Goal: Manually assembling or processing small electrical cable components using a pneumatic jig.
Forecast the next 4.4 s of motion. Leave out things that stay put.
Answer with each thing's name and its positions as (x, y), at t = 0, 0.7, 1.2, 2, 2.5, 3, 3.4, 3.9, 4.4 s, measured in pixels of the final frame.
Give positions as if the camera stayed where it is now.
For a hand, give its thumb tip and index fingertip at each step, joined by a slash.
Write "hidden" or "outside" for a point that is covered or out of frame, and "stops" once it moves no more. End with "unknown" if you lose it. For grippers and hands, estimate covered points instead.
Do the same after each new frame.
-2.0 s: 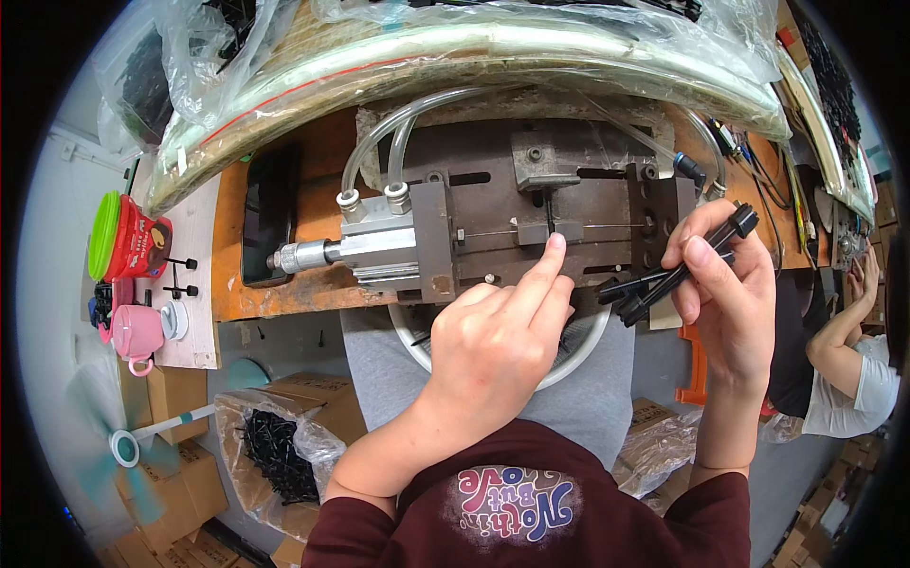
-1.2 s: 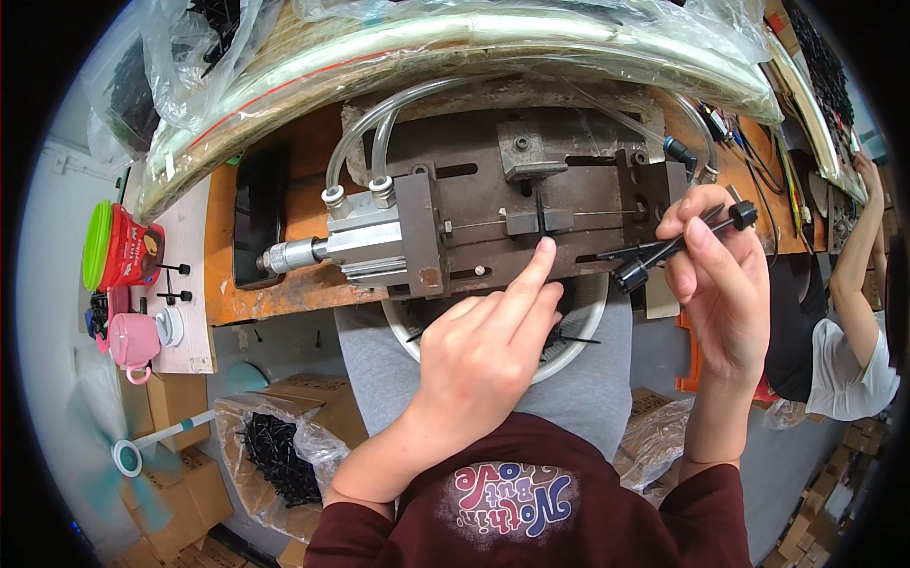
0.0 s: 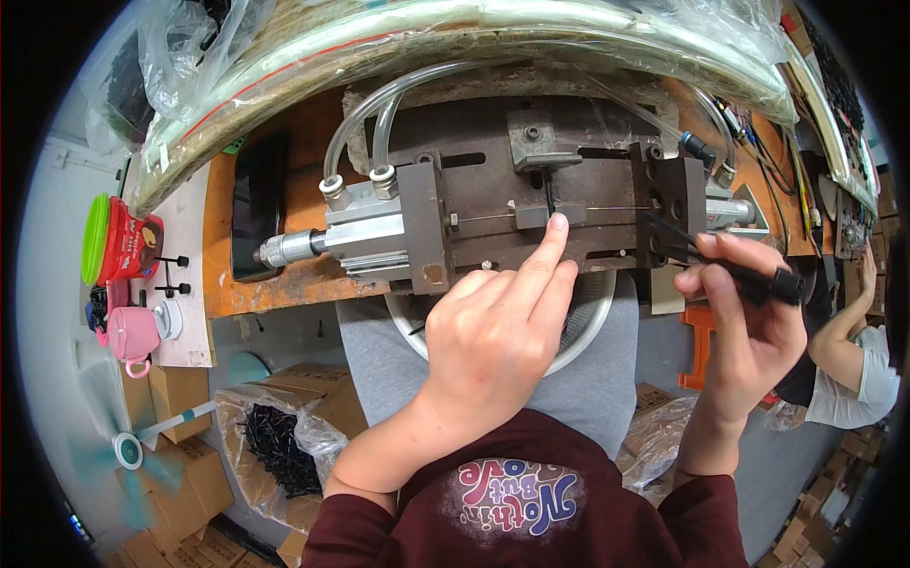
bunch of black plastic stems: (732, 267) (701, 282) hidden hidden hidden hidden hidden hidden hidden
black plastic stem with cap: hidden (552, 229) (551, 206) hidden hidden hidden hidden hidden hidden
black plastic stem with cap: hidden hidden (650, 253) (551, 210) hidden hidden hidden hidden hidden
black plastic stem with cap: hidden hidden hidden outside (557, 205) (552, 204) (550, 201) (565, 251) hidden
bunch of black plastic stems: hidden hidden hidden hidden hidden outside outside hidden (688, 143)
left hand: (550, 304)/(556, 273) (548, 324)/(554, 292) (555, 314)/(559, 274) outside (550, 321)/(561, 280) (554, 303)/(558, 273) (554, 301)/(557, 274) (577, 366)/(581, 331) (569, 264)/(517, 92)
right hand: (702, 276)/(717, 239) (654, 292)/(695, 236) (628, 315)/(650, 282) (567, 302)/(572, 283) outside (609, 6)/outside outside unknown

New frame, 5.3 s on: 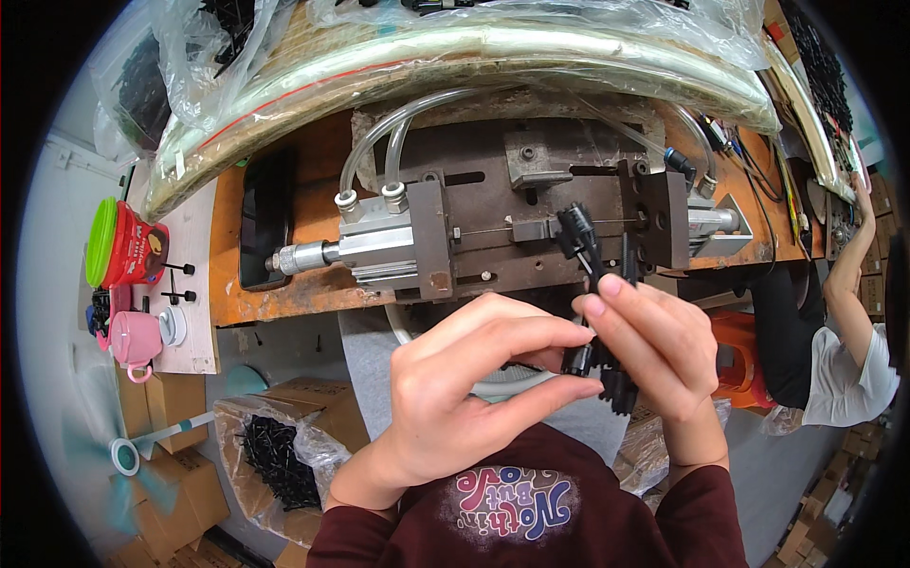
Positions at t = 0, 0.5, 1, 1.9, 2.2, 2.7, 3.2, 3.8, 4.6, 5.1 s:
bunch of black plastic stems: (603, 305) (684, 267) (685, 267) (693, 262) (686, 276) (717, 251) (664, 335) (614, 329) (649, 341) hidden
black plastic stem with cap: (583, 341) (545, 237) (543, 222) hidden hidden hidden hidden hidden hidden hidden
black plastic stem with cap: hidden hidden hidden hidden hidden (593, 377) (543, 221) hidden hidden hidden
black plastic stem with cap: hidden hidden hidden hidden hidden hidden hidden (597, 304) (545, 228) hidden
left hand: (579, 395)/(577, 331) (549, 325)/(549, 301) (552, 320)/(554, 284) (549, 333)/(550, 301) (550, 313)/(552, 282) (575, 422)/(584, 370) (550, 311)/(552, 280) (570, 375)/(579, 326) (545, 323)/(549, 290) (573, 403)/(585, 348)
right hand: (596, 338)/(595, 298) (648, 260)/(677, 248) (675, 272)/(679, 256) (699, 260)/(693, 243) (692, 268)/(682, 260) (717, 250)/(699, 236) (634, 320)/(654, 289) (587, 342)/(589, 306) (616, 323)/(642, 301) (591, 331)/(598, 312)

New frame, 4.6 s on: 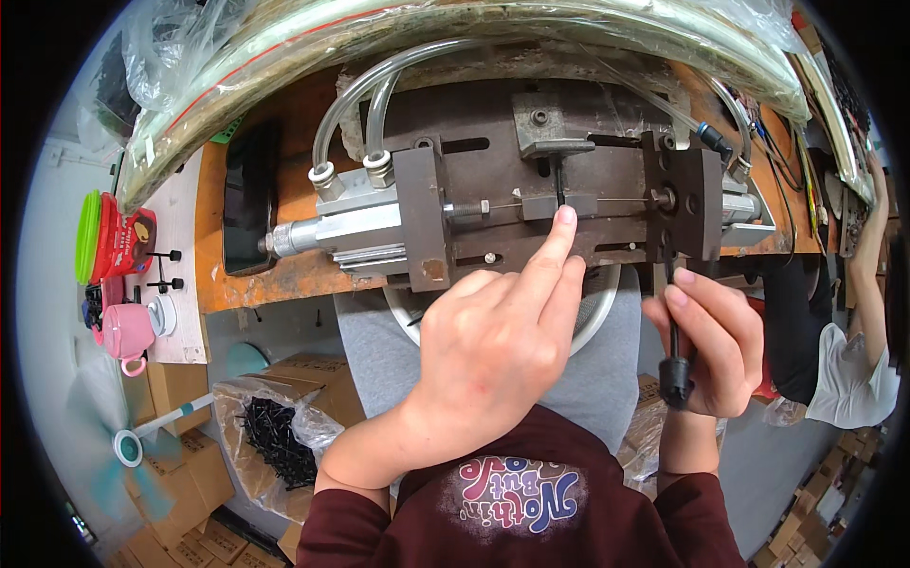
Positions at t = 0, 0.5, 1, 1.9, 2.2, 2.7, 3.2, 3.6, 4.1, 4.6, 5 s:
black plastic stem with cap: hidden (620, 338) (560, 198) hidden hidden hidden hidden hidden hidden hidden hidden
black plastic stem with cap: hidden (676, 302) (669, 314) (564, 211) (562, 206) hidden hidden hidden hidden hidden hidden
black plastic stem with cap: hidden hidden hidden hidden hidden (571, 163) (558, 188) (562, 182) hidden hidden hidden
black plastic stem with cap: hidden hidden hidden hidden hidden hidden hidden (676, 1) (569, 201) (563, 188) (559, 183)
left hand: (556, 304)/(563, 267) (587, 400)/(606, 342) (554, 298)/(564, 266) outside outside (563, 325)/(567, 262) (557, 291)/(561, 260) (558, 292)/(563, 258) (563, 322)/(573, 264) (564, 290)/(565, 261) (571, 296)/(569, 264)
right hand: (636, 308)/(671, 289) (610, 317)/(622, 299) (585, 371)/(676, 263) (567, 289)/(579, 270) (567, 287)/(580, 265) outside outside outside (669, 41)/outside outside (672, 60)/(663, 10)

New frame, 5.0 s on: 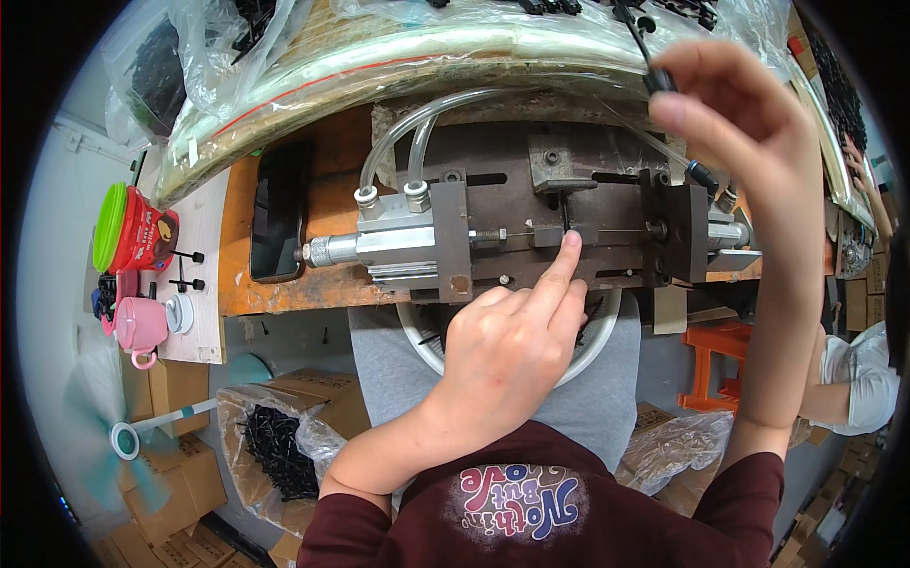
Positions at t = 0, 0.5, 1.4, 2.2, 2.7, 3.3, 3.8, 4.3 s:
black plastic stem with cap: (644, 54) (567, 247) hidden hidden hidden hidden hidden hidden
black plastic stem with cap: hidden hidden hidden (627, 267) (564, 237) hidden hidden hidden
black plastic stem with cap: hidden hidden hidden hidden hidden (580, 183) (570, 227) (564, 226)
bunch of black plastic stems: hidden hidden hidden hidden hidden hidden (589, 10) (632, 252)
left hand: (574, 322)/(573, 294) outside (564, 338)/(567, 308) (588, 186)/(581, 147) (572, 15)/outside (566, 303)/(586, 256) (565, 316)/(571, 289) (586, 321)/(579, 275)
right hand: (664, 117)/(659, 71) (583, 324)/(581, 302) (650, 29)/(653, 17) (616, 330)/(629, 297) (581, 317)/(580, 295) outside (579, 24)/(588, 19) (600, 290)/(591, 256)

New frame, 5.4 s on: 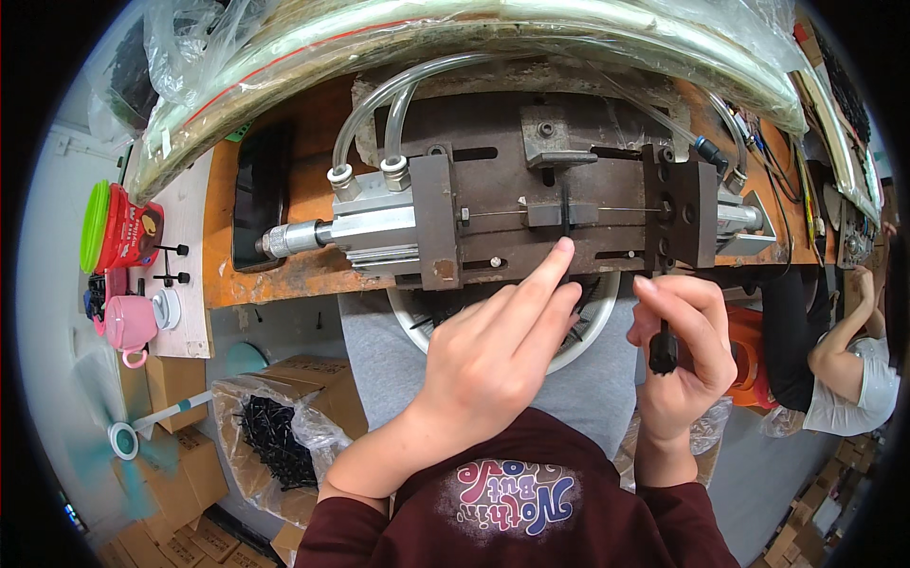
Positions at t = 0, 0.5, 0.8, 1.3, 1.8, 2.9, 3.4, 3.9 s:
black plastic stem with cap: (566, 227) (564, 202) (560, 226) hidden hidden hidden hidden hidden
black plastic stem with cap: (664, 319) (674, 300) (637, 256) (565, 222) (564, 216) hidden hidden hidden
black plastic stem with cap: hidden hidden hidden hidden outside (566, 227) (562, 203) (559, 202)
left hand: (559, 321)/(566, 292) (561, 302)/(564, 271) (576, 329)/(581, 280) outside outside (551, 335)/(566, 301) (563, 301)/(570, 268) (558, 298)/(563, 272)
right hand: (634, 317)/(636, 280) (632, 363)/(674, 278) (610, 318)/(630, 285) (577, 300)/(574, 279) (580, 310)/(575, 277) outside outside unknown

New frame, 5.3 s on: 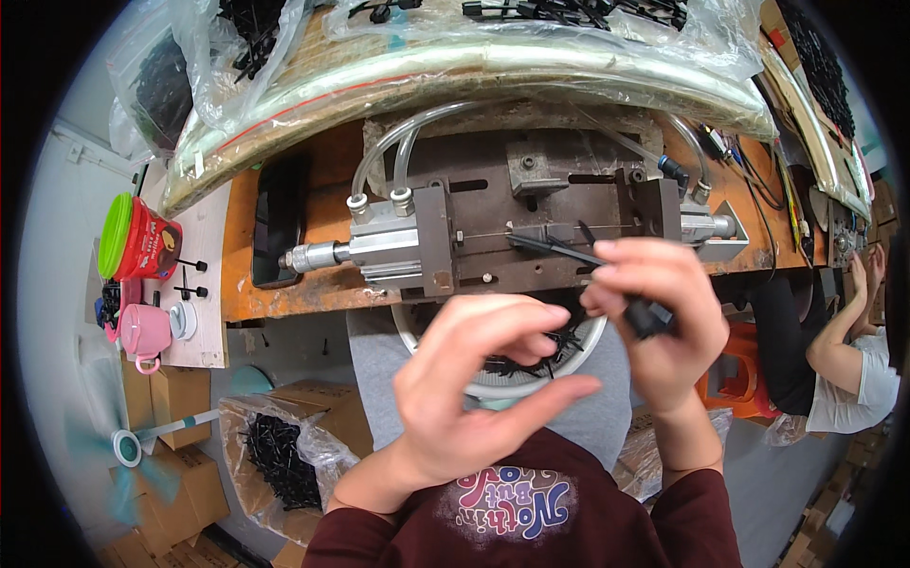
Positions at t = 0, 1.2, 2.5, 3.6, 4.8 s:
bunch of black plastic stems: (604, 277) (634, 282) hidden hidden hidden
black plastic stem with cap: hidden hidden (612, 260) (536, 251) hidden
black plastic stem with cap: hidden hidden hidden (455, 69) (545, 222)
left hand: (573, 391)/(551, 307) (582, 352)/(580, 303) (493, 37)/(489, 0) (458, 103)/(459, 71) (554, 309)/(551, 285)
right hand: (594, 298)/(601, 269) (632, 305)/(626, 278) (592, 327)/(610, 300) (593, 97)/(598, 70) outside

